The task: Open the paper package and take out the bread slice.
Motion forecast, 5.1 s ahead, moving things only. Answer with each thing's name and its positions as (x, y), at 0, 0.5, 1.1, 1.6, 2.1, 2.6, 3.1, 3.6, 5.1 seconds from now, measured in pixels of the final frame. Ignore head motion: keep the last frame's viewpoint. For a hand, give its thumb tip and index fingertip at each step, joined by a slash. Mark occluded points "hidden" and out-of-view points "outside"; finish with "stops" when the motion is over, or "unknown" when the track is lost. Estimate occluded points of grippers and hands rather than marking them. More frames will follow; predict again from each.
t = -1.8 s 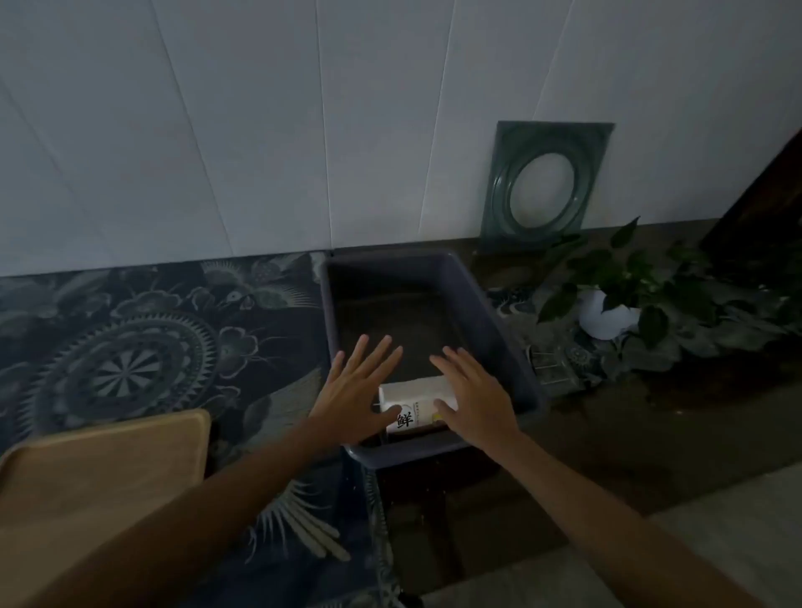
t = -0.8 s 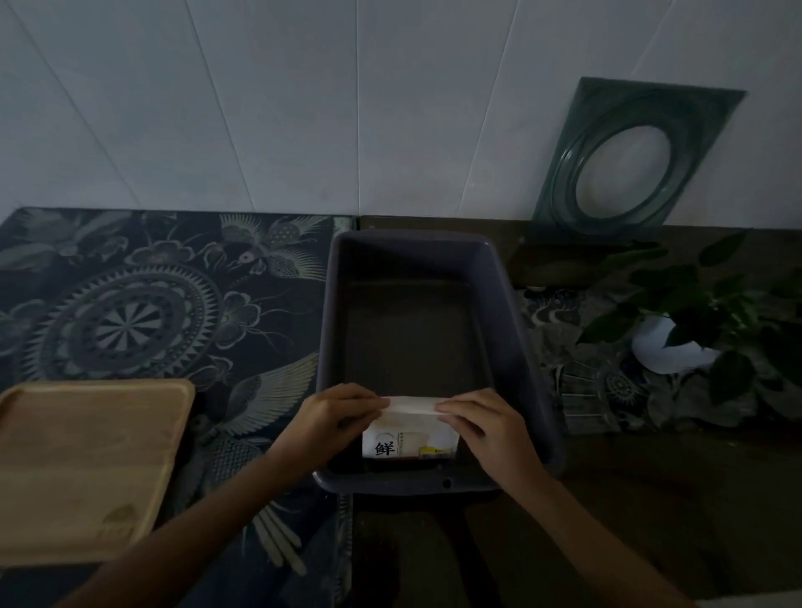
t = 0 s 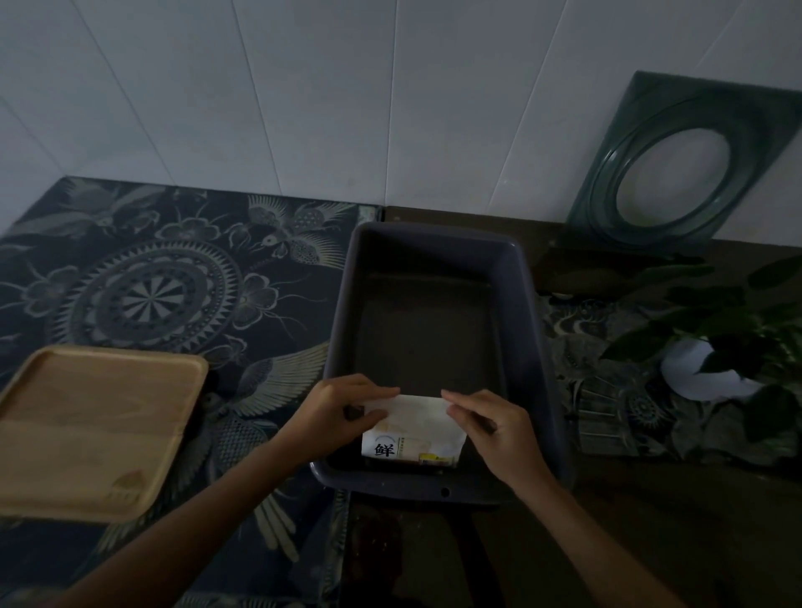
white paper bread bag: (414, 430) (412, 435) (408, 434) (410, 418) (413, 422) (405, 419) (403, 411) (405, 422) (413, 423)
left hand: (384, 413)/(398, 387) (384, 400)/(396, 394) (399, 395)/(405, 404) (398, 373)/(403, 375) (392, 359)/(399, 361) (401, 375)/(407, 376) (387, 363)/(396, 359) (389, 370)/(393, 366) (382, 367)/(380, 354)
right hand: (452, 409)/(443, 388) (449, 407)/(442, 403) (436, 425)/(433, 396) (430, 459)/(431, 455) (428, 512)/(426, 505) (419, 430)/(396, 416) (433, 462)/(399, 405) (418, 436)/(406, 403) (398, 421)/(400, 410)

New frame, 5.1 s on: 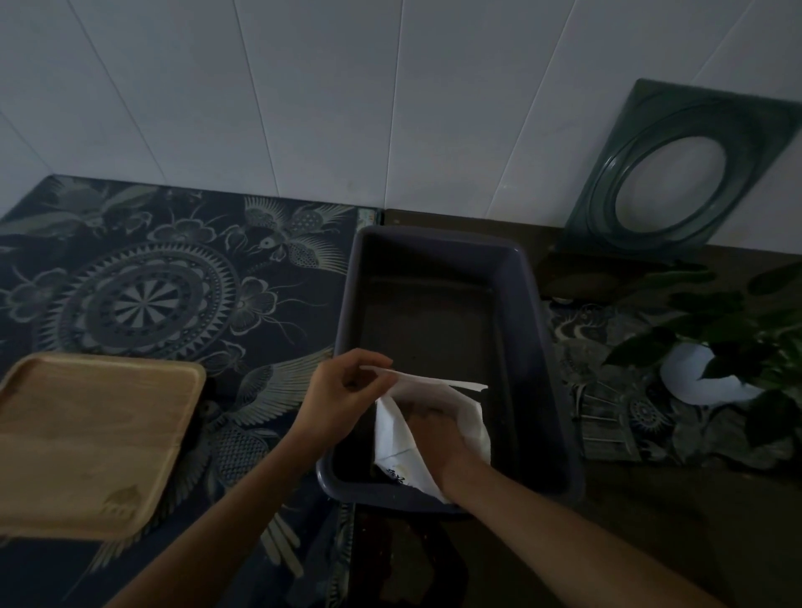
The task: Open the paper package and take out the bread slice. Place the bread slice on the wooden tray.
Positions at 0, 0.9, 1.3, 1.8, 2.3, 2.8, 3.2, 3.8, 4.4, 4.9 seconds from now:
stack of bread slices: hidden (424, 422) (437, 400) (432, 376) (357, 390) (225, 461) (111, 481) (87, 466) (96, 477) (95, 481)
left hand: (393, 376)/(392, 364) (394, 372)/(401, 368) (384, 352)/(402, 379) (377, 386)/(390, 342) (310, 390)/(323, 353) (165, 455)/(205, 430) (44, 478)/(91, 453) (47, 455)/(76, 444) (73, 464)/(83, 463) (68, 466)/(88, 459)
right hand: (406, 430)/(407, 419) (422, 448)/(398, 379) (434, 408)/(420, 331) (449, 378)/(442, 288) (379, 376)/(399, 322) (256, 465)/(276, 415) (145, 471)/(156, 456) (102, 470)/(117, 458) (109, 467)/(109, 463) (107, 464)/(96, 473)

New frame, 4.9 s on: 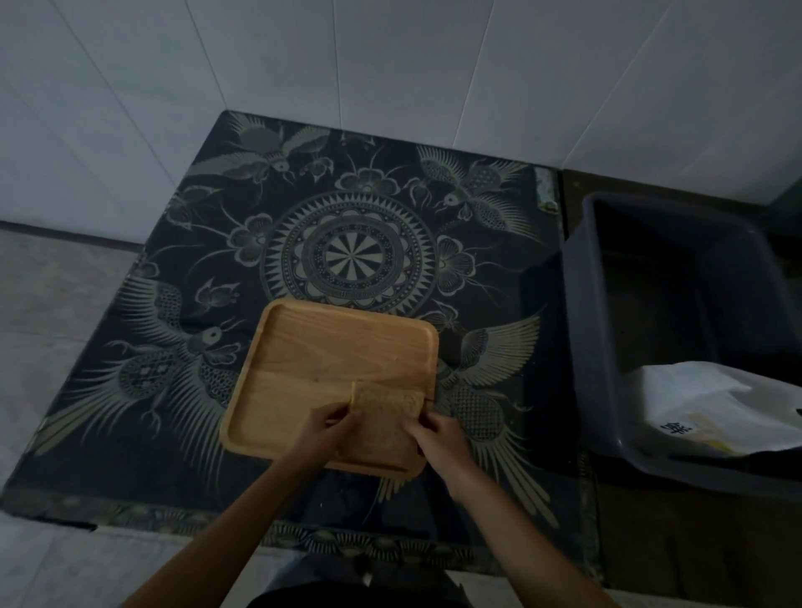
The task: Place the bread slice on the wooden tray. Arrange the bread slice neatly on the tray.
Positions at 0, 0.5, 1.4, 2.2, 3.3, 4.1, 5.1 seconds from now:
bread slice: hidden hidden (384, 423) (282, 407) (278, 417) (276, 409) (276, 409)
left hand: (358, 411)/(362, 406) (354, 415)/(355, 401) (354, 423)/(352, 402) (253, 405)/(255, 387) (251, 408)/(255, 395) (355, 419)/(355, 400) (336, 400)/(340, 381)
right hand: (402, 414)/(395, 421) (409, 415)/(415, 405) (410, 418)/(419, 405) (307, 397)/(322, 381) (300, 405)/(299, 423) (411, 416)/(425, 402) (396, 403)/(401, 395)

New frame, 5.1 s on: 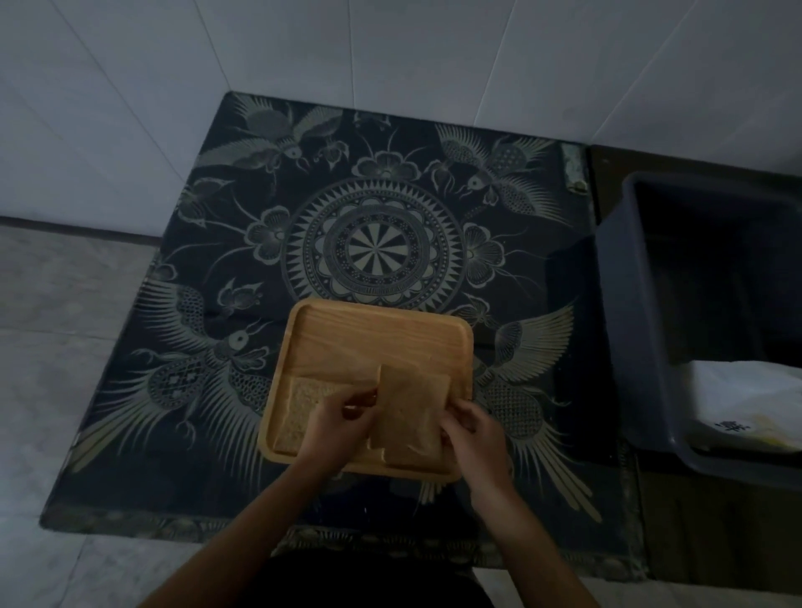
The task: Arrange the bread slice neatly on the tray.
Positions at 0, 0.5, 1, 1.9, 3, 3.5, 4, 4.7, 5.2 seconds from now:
bread slice: (410, 409) (351, 353) (336, 345) stops
bread slice: hidden hidden hidden hidden hidden hidden (425, 410) (430, 354) (429, 357)
left hand: (377, 408)/(379, 388) (319, 352)/(320, 339) (304, 344)/(305, 333) (300, 347)/(300, 333) (391, 415)/(387, 399) (392, 426)/(391, 412) (396, 413)/(396, 398) (404, 348)/(402, 336) (398, 354)/(401, 348)
right hand: (440, 409)/(443, 399) (377, 347)/(385, 340) (359, 340)/(369, 334) (366, 345)/(371, 336) (454, 415)/(456, 403) (451, 431)/(451, 423) (453, 416)/(455, 407) (455, 353)/(459, 345) (460, 358)/(459, 348)

